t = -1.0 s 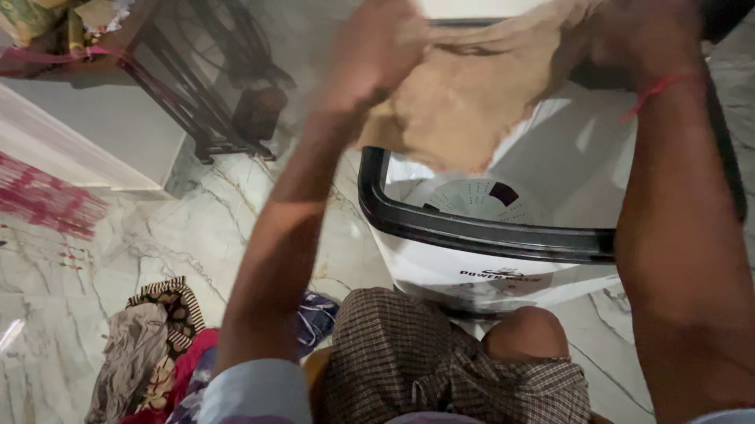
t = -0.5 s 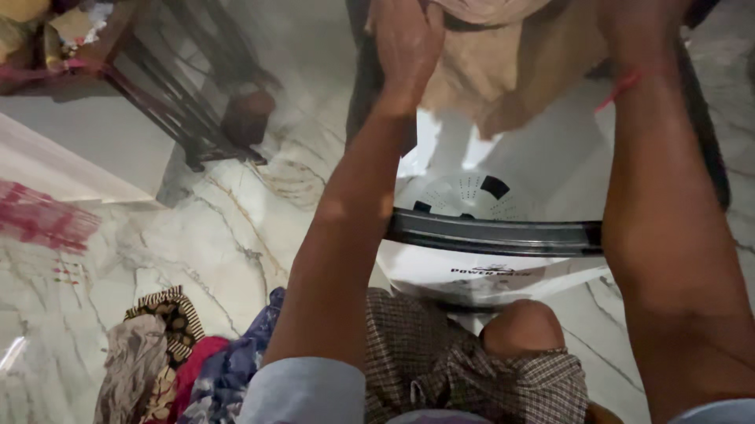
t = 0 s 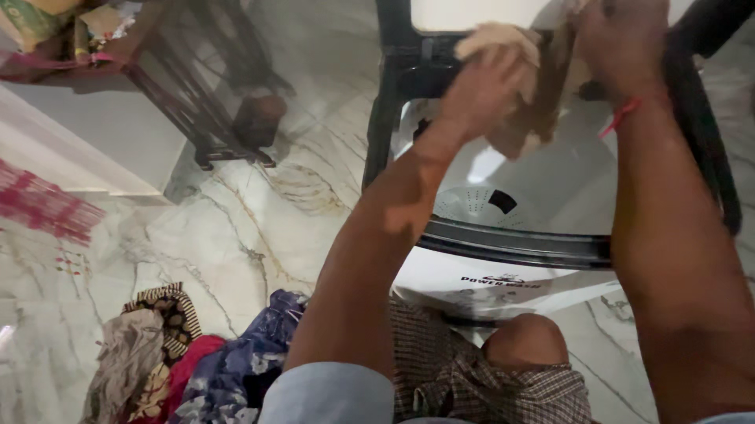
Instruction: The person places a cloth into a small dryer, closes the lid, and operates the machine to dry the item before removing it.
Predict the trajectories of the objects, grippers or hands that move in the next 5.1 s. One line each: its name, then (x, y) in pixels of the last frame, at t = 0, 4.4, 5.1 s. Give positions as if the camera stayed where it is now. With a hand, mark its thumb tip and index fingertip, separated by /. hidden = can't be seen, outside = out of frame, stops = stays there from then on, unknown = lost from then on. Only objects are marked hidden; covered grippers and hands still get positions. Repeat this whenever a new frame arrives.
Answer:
tan cloth: (533, 82) (549, 90) (548, 87)
left hand: (506, 98)/(521, 73) (515, 81)/(521, 40) (516, 80)/(523, 26)

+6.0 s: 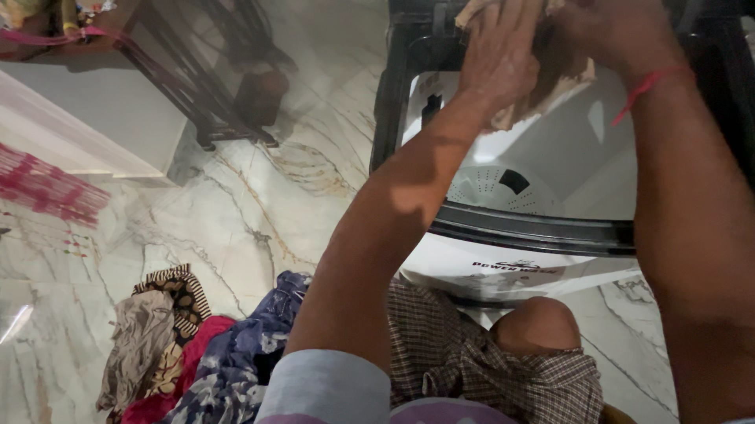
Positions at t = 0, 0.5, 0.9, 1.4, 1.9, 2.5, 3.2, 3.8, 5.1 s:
tan cloth: (546, 61) (546, 65) (547, 67) (546, 70) (543, 70) (545, 64) (514, 68) (506, 90) (526, 72)
left hand: (522, 54)/outside (521, 53)/outside (518, 53)/outside (521, 55)/(541, 10) (522, 57)/(539, 8) (525, 65)/(541, 5) (508, 50)/(517, 13) (496, 34)/(494, 4) (518, 54)/(524, 15)
right hand: (567, 15)/(575, 7) (563, 26)/(562, 15) (543, 20)/(561, 8) (552, 17)/(567, 7) (549, 14)/(566, 6) (551, 20)/(562, 6) (551, 37)/(559, 35) (543, 58)/(555, 56) (537, 57)/(559, 59)

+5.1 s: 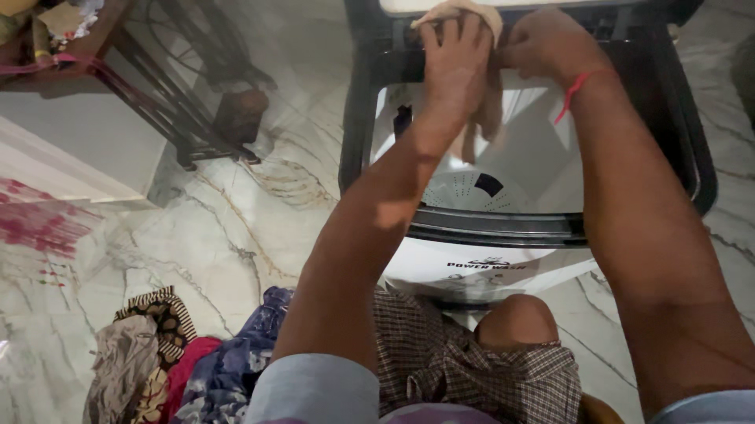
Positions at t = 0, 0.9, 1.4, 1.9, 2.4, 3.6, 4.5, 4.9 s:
tan cloth: (488, 77) (511, 87) (490, 81) (502, 99) hidden (567, 42) (558, 33) (567, 38)
left hand: (480, 60)/(482, 24) (484, 55)/(499, 24) (479, 37)/(491, 16) (489, 31)/(481, 6) (478, 25)/(479, 7) (483, 29)/(481, 27) (465, 12)/(461, 5) (462, 19)/(462, 12)
right hand: (499, 62)/(520, 64) (499, 53)/(503, 27) (495, 47)/(510, 30) (505, 24)/(509, 19) unknown

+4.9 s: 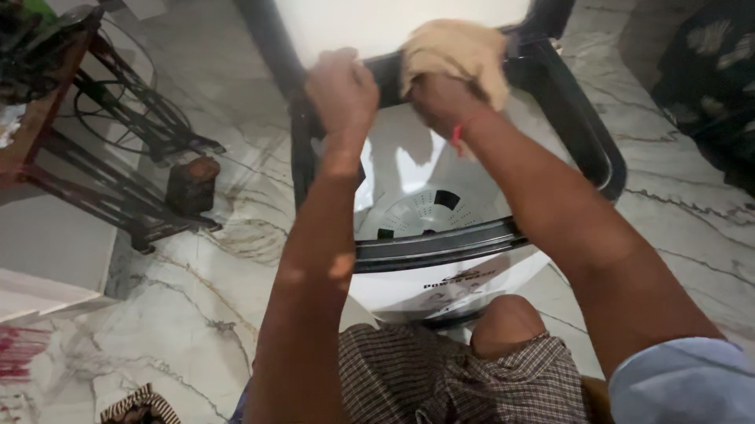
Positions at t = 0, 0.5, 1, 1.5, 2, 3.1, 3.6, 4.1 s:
tan cloth: (455, 59) (417, 82) (467, 72) (434, 76) (483, 68) (508, 78) (506, 74) (456, 83)
right hand: (424, 98)/(419, 89) (401, 115)/(395, 112) (438, 83)/(434, 80) (393, 113)/(389, 108) (482, 57)/(486, 42) (520, 45)/(534, 34) (507, 39)/(516, 25) (458, 87)/(464, 86)

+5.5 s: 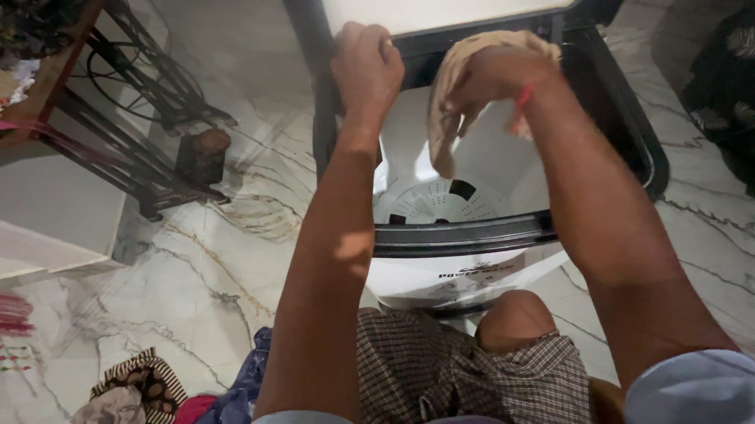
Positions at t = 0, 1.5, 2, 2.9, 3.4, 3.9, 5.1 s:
tan cloth: (462, 68) (462, 81) (435, 89) (443, 87) (450, 80) (447, 91) (460, 97)
left hand: (390, 42)/(385, 39) (386, 38)/(387, 34) (389, 42)/(390, 37) (416, 100)/(418, 88) (389, 45)/(379, 46) (401, 55)/(387, 50) (435, 76)/(421, 67)
right hand: (452, 110)/(458, 100) (471, 64)/(479, 56) (439, 75)/(453, 78) (434, 44)/(438, 61) (465, 59)/(462, 50) (442, 77)/(466, 78) (454, 81)/(460, 75)

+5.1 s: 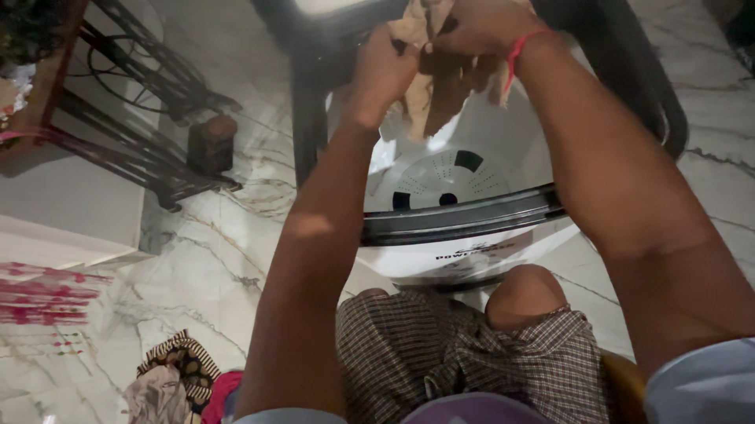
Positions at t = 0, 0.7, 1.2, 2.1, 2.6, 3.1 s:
left hand: (416, 43)/(402, 35) (417, 45)/(406, 30) (412, 50)/(405, 26) (411, 14)/(411, 17) (406, 27)/(404, 17) (411, 35)/(398, 11)
right hand: (434, 47)/(442, 39) (437, 43)/(443, 34) (438, 50)/(447, 31) (452, 43)/(454, 33) (432, 36)/(445, 20) (447, 32)/(453, 23)

